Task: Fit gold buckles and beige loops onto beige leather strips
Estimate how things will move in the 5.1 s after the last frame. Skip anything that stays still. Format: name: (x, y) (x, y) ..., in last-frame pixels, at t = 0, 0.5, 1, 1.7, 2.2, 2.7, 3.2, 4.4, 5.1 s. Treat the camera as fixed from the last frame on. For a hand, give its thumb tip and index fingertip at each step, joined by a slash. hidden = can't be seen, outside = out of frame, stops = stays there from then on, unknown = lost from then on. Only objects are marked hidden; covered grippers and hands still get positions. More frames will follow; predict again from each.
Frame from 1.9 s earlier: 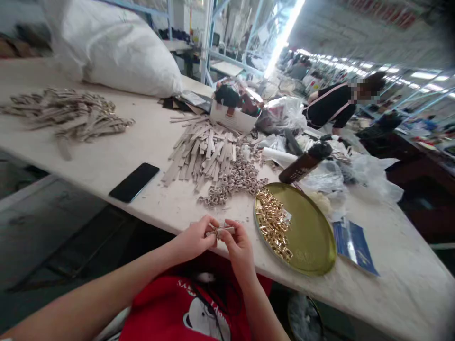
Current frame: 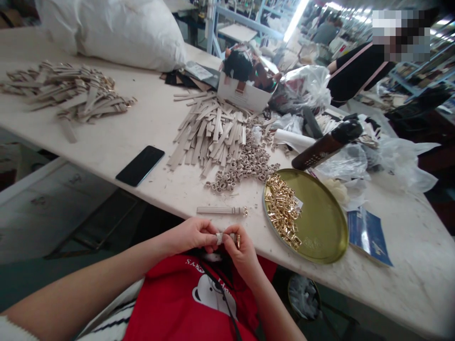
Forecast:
beige leather strip with gold buckle: (221, 238) (223, 237) (226, 238) (224, 244) (229, 237) (229, 240) (225, 237) (235, 206) (217, 205)
left hand: (220, 240)/(218, 241) (227, 238)/(221, 243) (229, 243)/(219, 255) (227, 251)/(216, 262) (230, 243)/(222, 252) (224, 242)/(218, 249) (223, 241)/(223, 242) (152, 165)/(142, 147) (174, 163)/(169, 162)
right hand: (224, 236)/(225, 237) (229, 234)/(227, 235) (232, 238)/(227, 237) (226, 245)/(221, 241) (234, 240)/(230, 233) (233, 244)/(230, 241) (230, 242)/(227, 239) (245, 213)/(242, 209) (226, 215)/(227, 202)

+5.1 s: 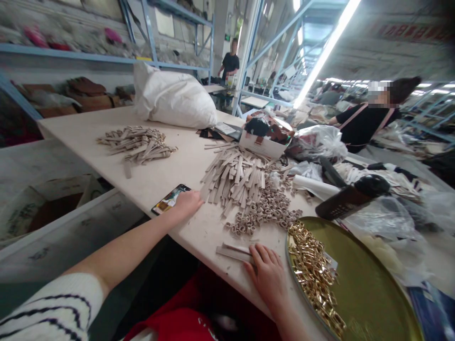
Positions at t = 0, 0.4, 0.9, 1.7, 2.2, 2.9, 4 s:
beige leather strip with gold buckle: (239, 249) (242, 256) (248, 252) stops
beige leather strip: hidden (207, 194) (243, 270) (241, 278) (232, 269) (240, 246) (255, 253)
small beige loop: hidden hidden hidden hidden (258, 228) (253, 239) hidden
left hand: (204, 201)/(198, 199) (206, 207)/(203, 206) (229, 299)/(218, 295) (249, 282)/(258, 269) (245, 255)/(243, 261) (242, 251)/(242, 261) (254, 253)/(250, 266)
right hand: (248, 263)/(250, 248) (248, 269)/(253, 253) (254, 259)/(246, 272) (284, 264)/(279, 264) (257, 231)/(256, 228) (255, 241)/(255, 240) (300, 249)/(296, 253)

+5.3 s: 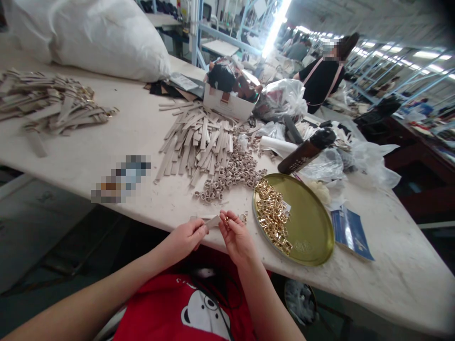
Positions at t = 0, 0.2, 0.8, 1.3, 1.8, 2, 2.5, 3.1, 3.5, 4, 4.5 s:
beige leather strip: (211, 224) (217, 227) (221, 230) (221, 234) (228, 234) (228, 223) (222, 213) (212, 210) (212, 209) (216, 210) (218, 218)
gold buckle: (225, 220) (224, 221) (213, 232) (214, 236) (217, 234) (218, 225) (215, 215) hidden hidden hidden hidden
small beige loop: hidden hidden hidden hidden hidden hidden hidden (224, 202) (222, 207) (224, 206) (215, 220)
left hand: (209, 227)/(207, 237) (216, 229)/(214, 240) (218, 238)/(214, 242) (218, 241)/(213, 246) (223, 239)/(211, 242) (223, 231)/(215, 237) (219, 217)/(219, 220) (209, 214)/(207, 222) (209, 212)/(208, 218) (213, 214)/(210, 221) (210, 222)/(212, 213)
right hand: (228, 219)/(231, 214) (225, 219)/(227, 214) (222, 230)/(218, 232) (224, 238)/(220, 241) (224, 233)/(226, 237) (225, 224)/(227, 227) (233, 205)/(223, 214) (224, 203)/(224, 201) (219, 211)/(223, 208) (226, 209)/(227, 204) (222, 220)/(221, 217)

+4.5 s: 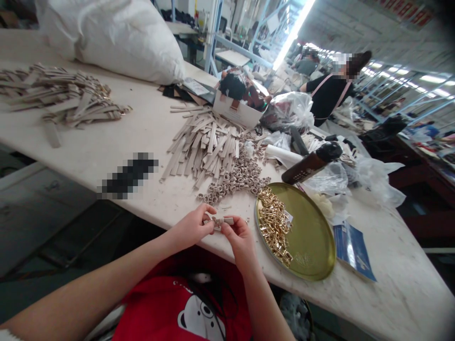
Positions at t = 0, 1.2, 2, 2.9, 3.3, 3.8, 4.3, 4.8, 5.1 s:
beige leather strip: (221, 222) (216, 242) (217, 249) (214, 216) stops
beige leather strip: hidden hidden hidden (200, 172) (183, 185) (130, 228) (184, 254) (188, 252) (221, 233)
gold buckle: hidden (231, 242) (231, 253) hidden hidden hidden hidden hidden hidden
small beige loop: (218, 224) (219, 242) (219, 251) hidden hidden hidden hidden hidden hidden
small beige loop: hidden hidden hidden hidden hidden hidden (232, 192) (236, 214) (223, 233)
left hand: (213, 225)/(215, 216) (220, 247)/(217, 245) (222, 254)/(213, 263) (194, 179)/(194, 181) (175, 194)/(172, 195) (156, 188)/(155, 190) (205, 226)/(214, 216) (215, 219)/(221, 224) (222, 234)/(218, 242)
right hand: (225, 224)/(224, 221) (221, 241)/(222, 239) (225, 250)/(220, 247) (223, 219)/(227, 208) (225, 221)/(231, 209) (233, 218)/(235, 207) (234, 194)/(234, 194) (235, 211)/(229, 210) (225, 236)/(217, 227)

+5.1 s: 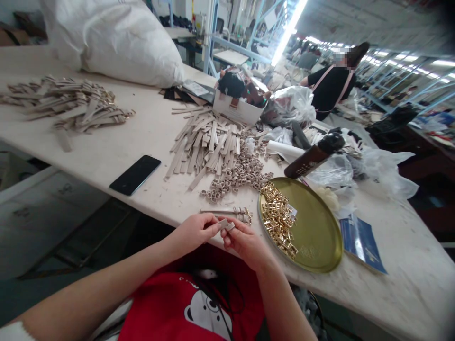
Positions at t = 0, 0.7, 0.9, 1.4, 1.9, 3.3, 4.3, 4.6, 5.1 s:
beige leather strip: (223, 224) (219, 240) (222, 240) (225, 221) (231, 221) (228, 227) (230, 239) (227, 238) (223, 208)
gold buckle: hidden hidden hidden hidden (269, 206) (222, 227) (219, 236) (215, 236) hidden
small beige loop: (225, 224) (224, 240) (224, 239) hidden hidden hidden hidden hidden hidden
left hand: (224, 225)/(220, 233) (222, 240)/(213, 250) (223, 242)/(217, 253) (225, 226)/(225, 228) (231, 224)/(227, 235) (223, 230)/(222, 236) (222, 243)/(219, 249) (226, 241)/(213, 242) (222, 209)/(218, 216)
right hand: (227, 227)/(219, 219) (225, 237)/(218, 236) (223, 240)/(215, 237) (231, 227)/(230, 224) (267, 209)/(268, 213) (221, 234)/(225, 230) (226, 241)/(229, 244) (224, 243)/(228, 247) (235, 189)/(236, 188)

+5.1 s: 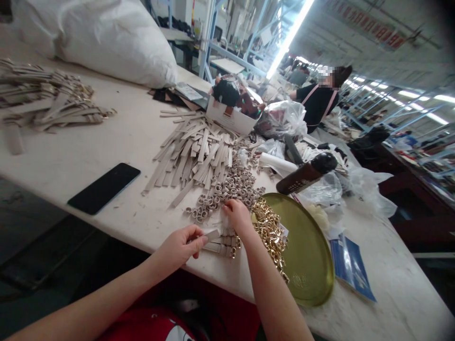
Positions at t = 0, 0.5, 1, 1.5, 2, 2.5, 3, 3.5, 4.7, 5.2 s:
beige leather strip: (209, 236) (213, 235) (206, 264) (210, 278) (207, 269) (205, 271) (203, 294) (201, 293) (206, 243) (206, 243)
beige leather strip: hidden hidden hidden hidden hidden hidden hidden hidden (167, 194) (170, 287)
gold buckle: hidden hidden hidden (191, 278) (209, 274) (224, 271) (223, 308) (223, 313) hidden (234, 257)
small beige loop: (224, 206) (220, 233) (211, 265) (206, 278) (210, 272) (207, 272) (202, 296) (203, 296) hidden hidden
left hand: (208, 238)/(203, 244) (210, 238)/(206, 244) (204, 277)/(206, 275) (203, 280)/(202, 264) (210, 276)/(204, 274) (210, 277)/(207, 276) (209, 303)/(209, 299) (206, 310)/(197, 323) (153, 197)/(150, 197) (193, 254)/(194, 257)
right hand: (225, 207)/(226, 207) (220, 236)/(223, 239) (209, 273)/(210, 267) (211, 275)/(208, 269) (214, 264)/(216, 272) (212, 270)/(212, 270) (210, 296)/(206, 296) (210, 298)/(205, 286) (234, 236)/(243, 219) (187, 278)/(182, 295)

